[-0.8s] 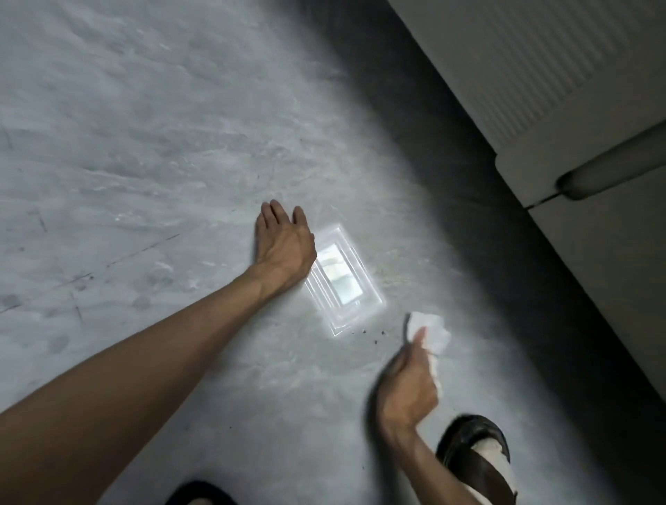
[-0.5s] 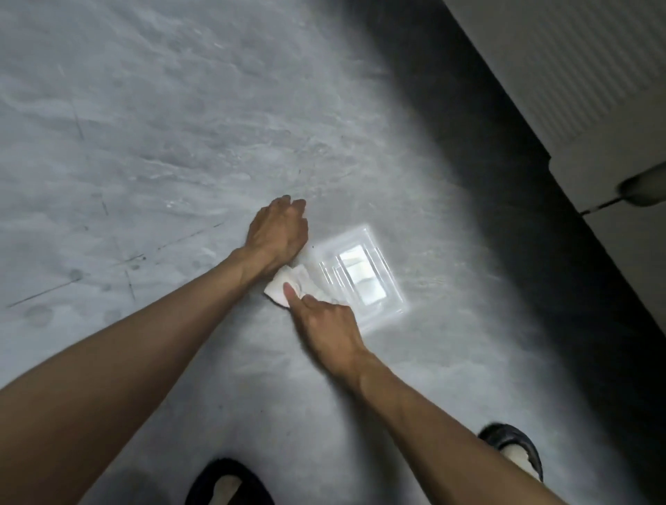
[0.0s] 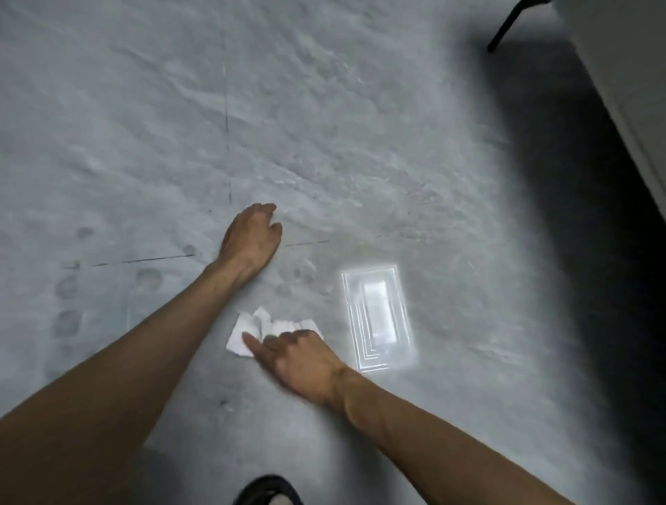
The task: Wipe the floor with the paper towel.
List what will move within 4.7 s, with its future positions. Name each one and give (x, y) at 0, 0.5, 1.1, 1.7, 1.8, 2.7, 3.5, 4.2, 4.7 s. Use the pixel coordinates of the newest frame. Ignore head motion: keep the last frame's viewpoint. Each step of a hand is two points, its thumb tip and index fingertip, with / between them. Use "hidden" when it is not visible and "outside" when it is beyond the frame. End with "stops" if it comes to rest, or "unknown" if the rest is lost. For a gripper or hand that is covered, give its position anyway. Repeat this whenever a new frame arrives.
white paper towel: (266, 330) (297, 202) (197, 266) (192, 331) (193, 419) (205, 157) (132, 364) (116, 249) (37, 327)
left hand: (274, 220)/(270, 203) (173, 214)/(168, 195) (133, 290)/(114, 268) (122, 293)/(123, 271) (104, 304)/(105, 283) (114, 358)/(100, 349) (56, 372)/(46, 361) (91, 380)/(71, 373) (96, 373)/(72, 355)
right hand: (287, 352)/(263, 332) (283, 231)/(271, 209) (230, 291)/(196, 281) (212, 359)/(195, 357) (225, 407)/(190, 427) (215, 185)/(202, 174) (159, 347)/(128, 365) (127, 257)/(132, 258) (58, 294)/(30, 307)

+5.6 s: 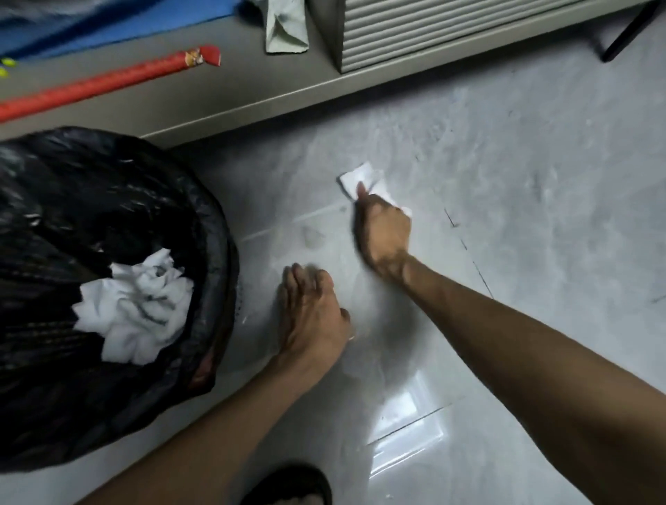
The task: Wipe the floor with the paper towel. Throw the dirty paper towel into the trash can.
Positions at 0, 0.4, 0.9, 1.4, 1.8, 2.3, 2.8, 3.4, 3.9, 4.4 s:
white paper towel: (369, 184) (358, 170) (450, 225) (531, 215) (386, 240) (379, 180) (414, 228) (567, 212) (330, 338) (466, 284)
left hand: (332, 308)/(321, 276) (311, 322)/(304, 294) (314, 306)/(315, 303) (328, 309)/(324, 266) (353, 294)/(344, 255) (335, 285)/(335, 253) (348, 300)/(343, 257) (354, 304)/(352, 262) (314, 282)/(326, 276) (434, 281)/(430, 281)
right hand: (369, 205)/(365, 189) (361, 184)/(348, 165) (440, 255)/(428, 228) (523, 228)/(517, 213) (401, 266)/(381, 244) (382, 219)/(370, 207) (424, 249)/(418, 235) (568, 233)/(561, 220) (353, 353)/(325, 356) (482, 267)/(449, 255)

